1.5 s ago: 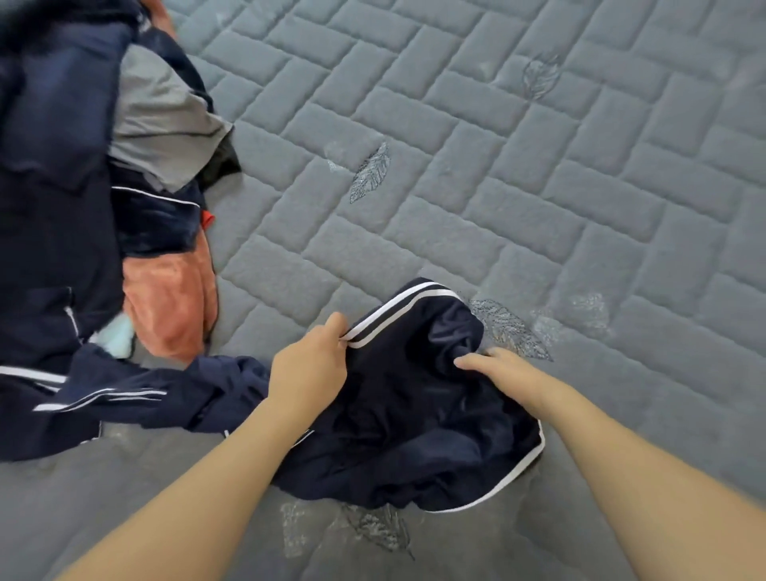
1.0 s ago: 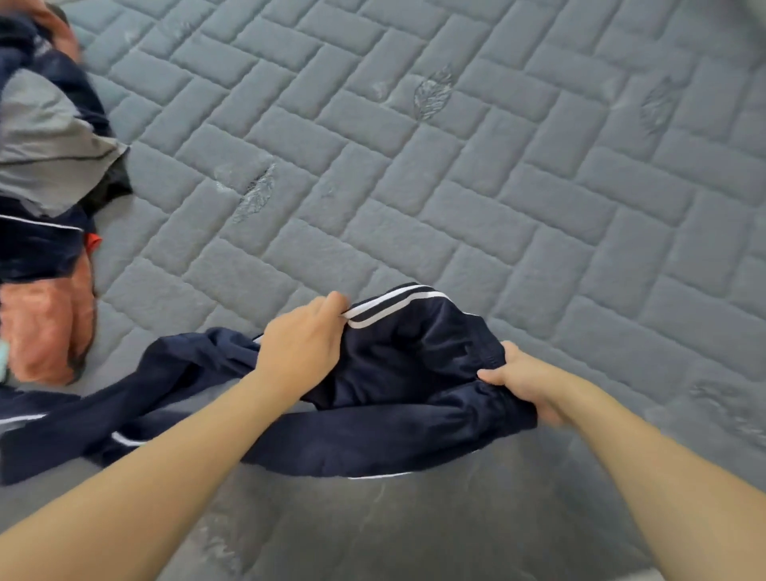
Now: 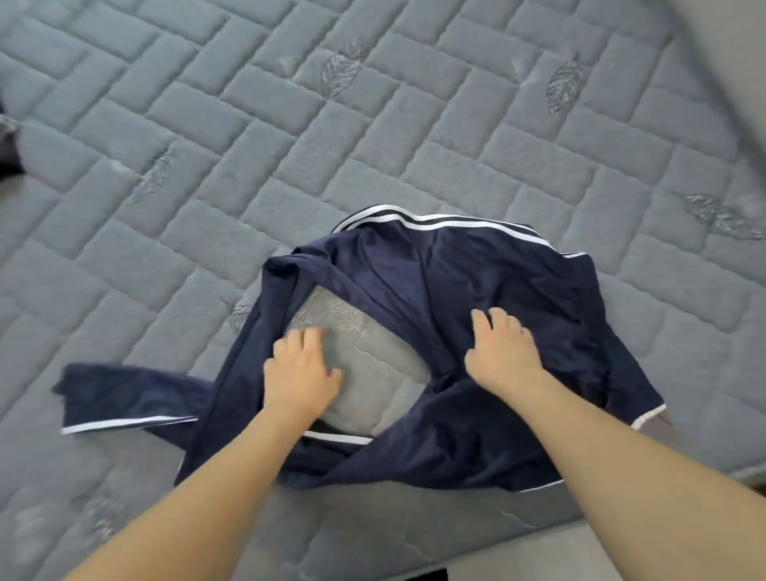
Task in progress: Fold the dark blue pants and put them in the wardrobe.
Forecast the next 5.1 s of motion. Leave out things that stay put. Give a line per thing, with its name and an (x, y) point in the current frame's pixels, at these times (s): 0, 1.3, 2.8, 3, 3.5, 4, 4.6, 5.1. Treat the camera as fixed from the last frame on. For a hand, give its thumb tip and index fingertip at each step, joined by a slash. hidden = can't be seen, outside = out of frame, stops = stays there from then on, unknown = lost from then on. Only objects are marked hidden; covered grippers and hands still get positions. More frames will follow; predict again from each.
dark blue track pants with double white stripes: (449, 347) (309, 329) (212, 357) (240, 347) (306, 340) (353, 324) (326, 333) (274, 347)
left hand: (334, 369)/(318, 335) (129, 279)/(129, 274) outside outside (214, 482)/(218, 458) (281, 397)/(285, 409) (190, 448)/(163, 450) (3, 542)/(22, 534)
right hand: (473, 348)/(480, 306) (300, 242)/(307, 232) (158, 433)/(164, 439) (149, 392)/(158, 386) (327, 426)/(344, 385) (476, 430)/(471, 425) (249, 456)/(251, 444) (256, 431)/(271, 427)

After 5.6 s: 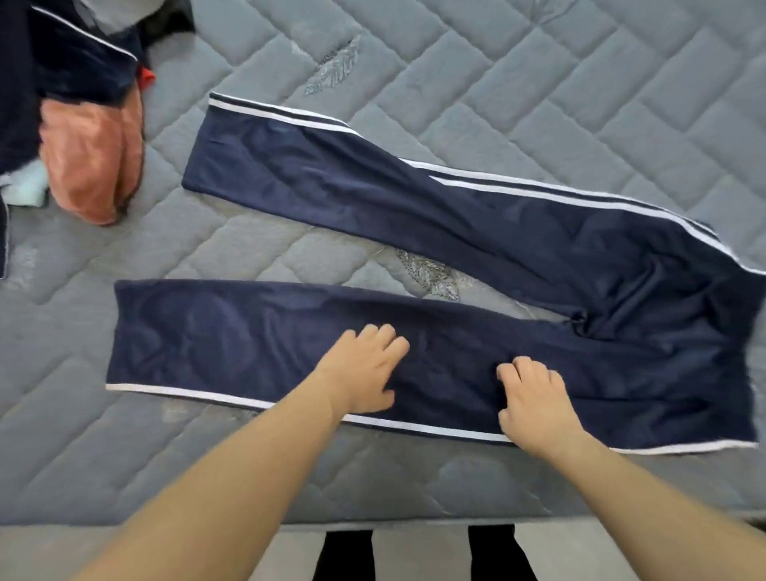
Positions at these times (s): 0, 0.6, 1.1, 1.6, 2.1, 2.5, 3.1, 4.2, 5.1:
dark blue track pants with double white stripes: (479, 335) (528, 295) (544, 259) (546, 271) (588, 293) (527, 283) (480, 255) (491, 228) (473, 212)
left hand: (393, 390)/(398, 347) (473, 393)/(466, 389) (512, 207)/(510, 188) (527, 221)/(515, 197) (584, 249)/(572, 233) (423, 287)/(423, 279) (326, 165)/(319, 153) (360, 141)/(339, 117) (258, 180)/(246, 170)
right hand: (514, 415)/(506, 381) (657, 433)/(638, 416) (747, 284)/outside (715, 321)/(745, 318) (712, 294)/(761, 252) (541, 272)/(543, 235) (563, 244)/(572, 233) (525, 186)/(551, 150) (460, 296)/(438, 269)

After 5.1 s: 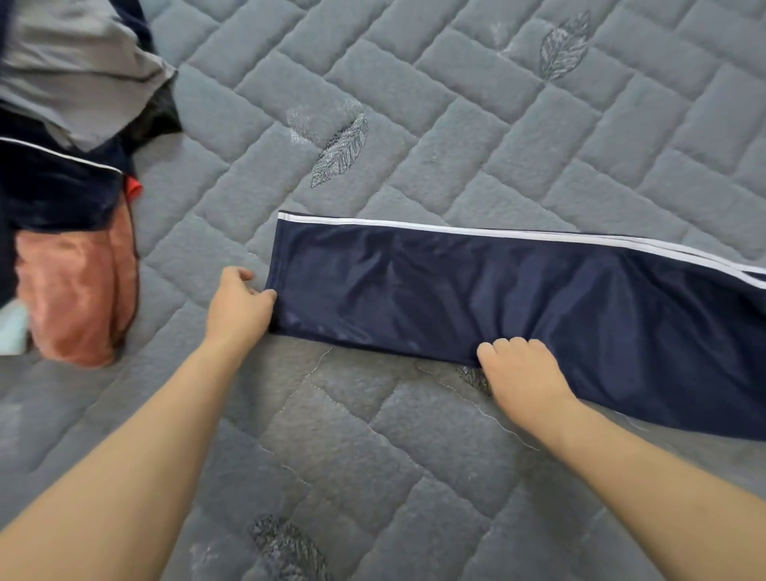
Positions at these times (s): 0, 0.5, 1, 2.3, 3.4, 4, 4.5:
dark blue track pants with double white stripes: (527, 305) (535, 306) (503, 316) (613, 345) outside outside outside
left hand: (270, 291)/(255, 280) (298, 262)/(299, 275) (240, 251)/(236, 253) (424, 241)/(424, 248) outside/(760, 268) (607, 254)/(593, 240) (597, 257)/(613, 266)
right hand: (522, 398)/(495, 374) (445, 316)/(466, 279) (454, 295)/(489, 273) (594, 310)/(616, 278) outside (659, 440)/(656, 398) (593, 390)/(594, 369)

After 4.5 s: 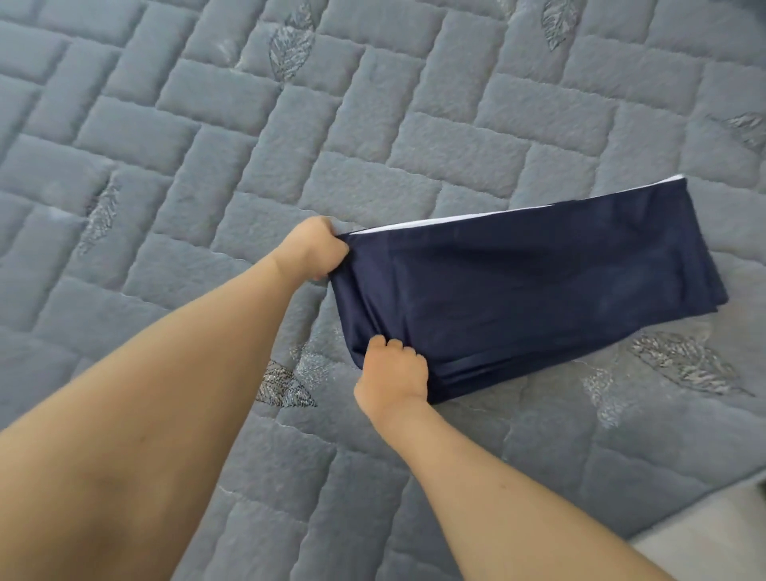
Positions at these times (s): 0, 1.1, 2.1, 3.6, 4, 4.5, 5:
dark blue track pants with double white stripes: (521, 287) (592, 286) (626, 279) (615, 281) (628, 285) (605, 291) (741, 389)
left hand: (337, 246)/(345, 252) (591, 185)/(572, 183) (642, 175)/(633, 176) (631, 199)/(604, 191) (673, 191)/(646, 193) (653, 222)/(600, 227) outside/(726, 307)
right hand: (372, 373)/(376, 350) (661, 346)/(674, 347) (741, 324)/(753, 310) (669, 336)/(675, 338) (702, 340)/(677, 364) (671, 289)/(642, 311) outside

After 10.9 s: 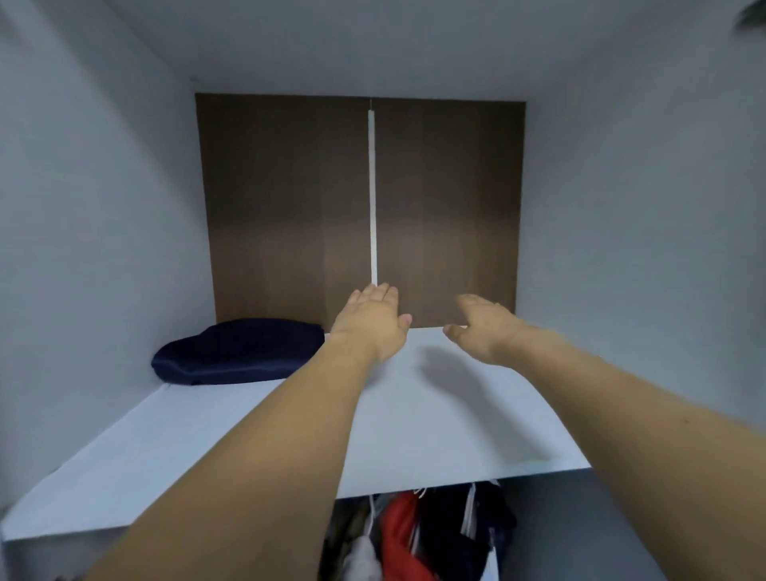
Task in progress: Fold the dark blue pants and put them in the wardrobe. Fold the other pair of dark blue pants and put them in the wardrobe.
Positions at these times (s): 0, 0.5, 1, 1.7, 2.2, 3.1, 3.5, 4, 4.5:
left hand: (404, 311)/(389, 281) (658, 336)/(640, 260) unknown
right hand: (446, 321)/(459, 292) outside unknown

